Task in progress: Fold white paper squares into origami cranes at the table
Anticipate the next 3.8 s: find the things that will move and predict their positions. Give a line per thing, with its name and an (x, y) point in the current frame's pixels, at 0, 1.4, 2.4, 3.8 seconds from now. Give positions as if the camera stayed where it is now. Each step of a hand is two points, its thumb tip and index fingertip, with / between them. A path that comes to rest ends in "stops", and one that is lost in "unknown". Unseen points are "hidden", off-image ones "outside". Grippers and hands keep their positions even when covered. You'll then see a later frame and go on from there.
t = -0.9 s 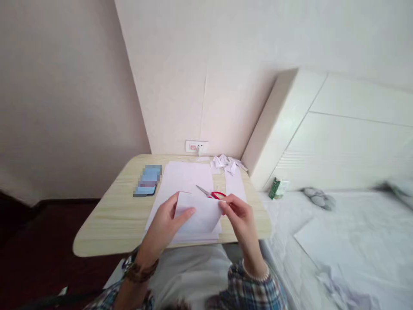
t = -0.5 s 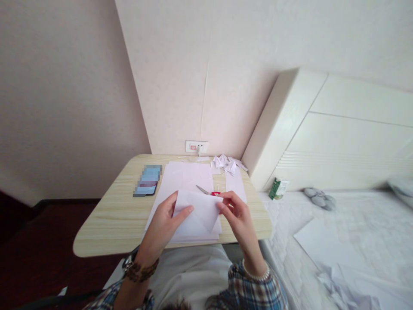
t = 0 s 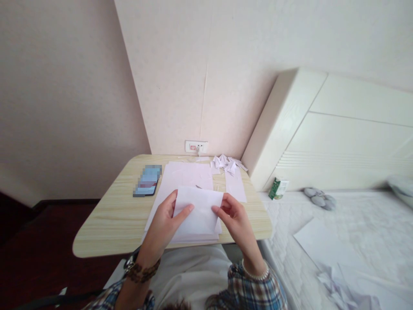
creased white paper sheet: (199, 210) (196, 205) (196, 212) (208, 214)
left hand: (196, 202)/(192, 194) (193, 201)/(190, 193) (178, 191)/(177, 186) (182, 196)/(181, 198)
right hand: (211, 206)/(212, 204) (209, 211)/(210, 199) (211, 211)/(211, 202) (233, 196)/(222, 197)

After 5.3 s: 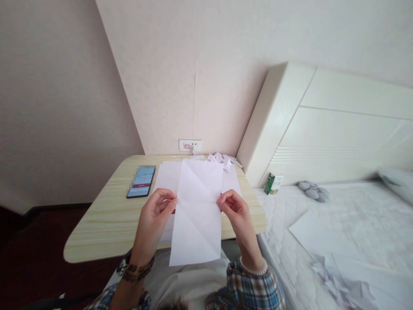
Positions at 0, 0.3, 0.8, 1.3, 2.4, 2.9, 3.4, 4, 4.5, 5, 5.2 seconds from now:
creased white paper sheet: (197, 209) (194, 210) (198, 209) (197, 208) (193, 195) (189, 191) (193, 193) (198, 195) (200, 196) (208, 189) (209, 189)
left hand: (179, 198)/(174, 199) (177, 197)/(176, 198) (179, 196)/(182, 193) (188, 203)/(185, 190) (188, 202)/(181, 185) (187, 205)/(176, 179) (190, 208)/(183, 180) (194, 210)/(188, 182) (189, 211)/(186, 183) (191, 209)/(196, 189) (199, 211)/(198, 188)
right hand: (217, 201)/(222, 205) (214, 201)/(212, 200) (214, 203)/(213, 192) (210, 209)/(212, 190) (214, 207)/(214, 182) (210, 207)/(202, 195) (203, 217)/(197, 200) (203, 219)/(217, 182) (211, 210)/(208, 213) (209, 206)/(214, 208) (208, 207)/(213, 198)

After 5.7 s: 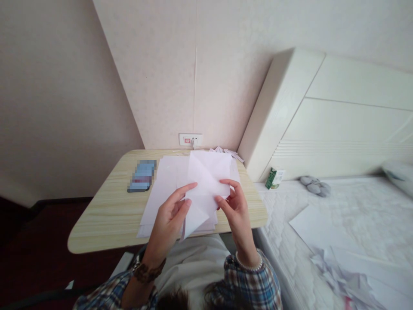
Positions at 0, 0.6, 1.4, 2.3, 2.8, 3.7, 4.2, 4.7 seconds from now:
creased white paper sheet: (206, 185) (206, 190) (204, 184) (205, 186) (207, 187) (201, 183) (208, 188) (199, 179)
left hand: (193, 197)/(194, 185) (196, 204)/(198, 198) (192, 201)/(193, 196) (192, 201)/(192, 196) (194, 204)/(194, 196) (190, 198)/(189, 194) (194, 203)/(194, 198) (186, 197)/(184, 193)
right hand: (215, 196)/(221, 184) (218, 194)/(223, 184) (219, 192)/(218, 197) (224, 190)/(223, 206) (226, 190)/(225, 206) (212, 196)/(211, 206) (226, 189)/(227, 206) (207, 198)/(206, 213)

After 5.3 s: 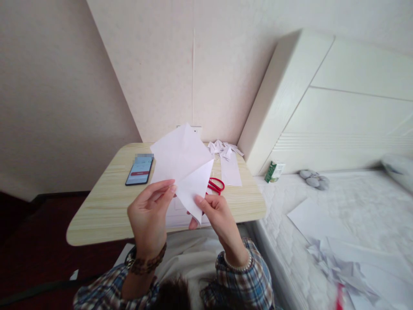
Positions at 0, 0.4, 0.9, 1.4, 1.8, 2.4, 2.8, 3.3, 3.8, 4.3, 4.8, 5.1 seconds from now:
creased white paper sheet: (185, 167) (177, 165) (190, 179) (195, 201) (193, 210) (177, 207) (179, 191) (152, 165) (134, 161) (146, 162) (138, 154) (132, 152)
red-handled scissors: (213, 184) (213, 184) (213, 184) (213, 184) (213, 184) (213, 184) (213, 184) (207, 183) (204, 183) (205, 180) (215, 204) (203, 212)
left hand: (175, 185)/(171, 181) (169, 182)/(165, 179) (185, 187)/(186, 186) (185, 193)/(186, 197) (186, 199)/(187, 204) (176, 194)/(178, 200) (173, 182)/(178, 185) (181, 180)/(177, 176) (169, 176)/(161, 175) (175, 181)/(165, 170) (171, 168)/(163, 160) (173, 169)/(164, 165)
right hand: (192, 196)/(191, 218) (188, 201)/(191, 217) (211, 191)/(205, 193) (207, 189)/(207, 185) (214, 180)/(218, 184) (203, 200)/(206, 204) (207, 192)/(207, 197) (196, 187)/(197, 190) (211, 189)/(207, 183) (209, 188)/(209, 185) (216, 199)/(210, 210) (195, 215)/(200, 223)

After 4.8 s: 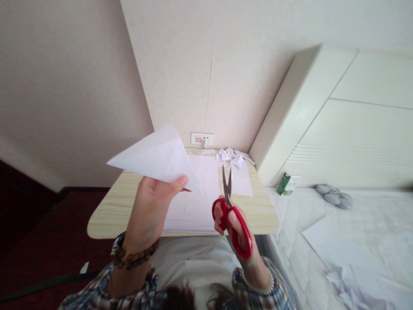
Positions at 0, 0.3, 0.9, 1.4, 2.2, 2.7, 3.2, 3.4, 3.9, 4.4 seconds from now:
creased white paper sheet: (161, 159) (156, 157) (160, 159) (156, 160) (159, 163) (160, 165) (178, 180) (183, 181) (203, 181) (202, 186)
red-handled scissors: (230, 213) (219, 220) (217, 216) (214, 214) (213, 214) (210, 213) (211, 197) (229, 205) stops
left hand: (189, 174)/(181, 166) (190, 175)/(182, 171) (193, 177)/(187, 174) (191, 177)/(183, 178) (196, 183)/(190, 181) (196, 183)/(191, 178) (197, 202)/(194, 200) (199, 210)/(199, 205) (200, 198)/(200, 189) (189, 190)/(185, 202)
right hand: (229, 208)/(222, 218) (210, 222)/(212, 230) (206, 218)/(213, 229) (200, 218)/(215, 228) (200, 216)/(214, 226) (198, 218)/(215, 229) (213, 201)/(213, 197) (215, 189)/(210, 191) (217, 187)/(222, 194) (223, 186)/(223, 188)

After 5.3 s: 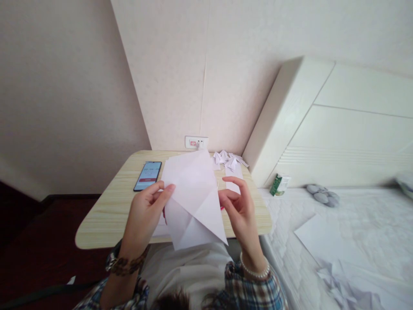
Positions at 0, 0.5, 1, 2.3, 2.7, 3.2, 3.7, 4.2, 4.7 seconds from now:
creased white paper sheet: (192, 198) (189, 201) (188, 196) (192, 176) (195, 175) (192, 178) (196, 178) (195, 179) (197, 181)
left hand: (176, 186)/(169, 200) (180, 187)/(172, 193) (176, 183)/(177, 185) (195, 199)/(181, 174) (196, 198)/(179, 178) (199, 199)/(182, 184) (197, 200)/(183, 186) stops
right hand: (221, 193)/(222, 181) (212, 213)/(192, 214) (204, 214)/(198, 216) (210, 199)/(215, 205) (215, 193)/(214, 202) (220, 192)/(227, 185) (218, 191)/(221, 204) (219, 193)/(223, 208) (221, 193)/(226, 211)

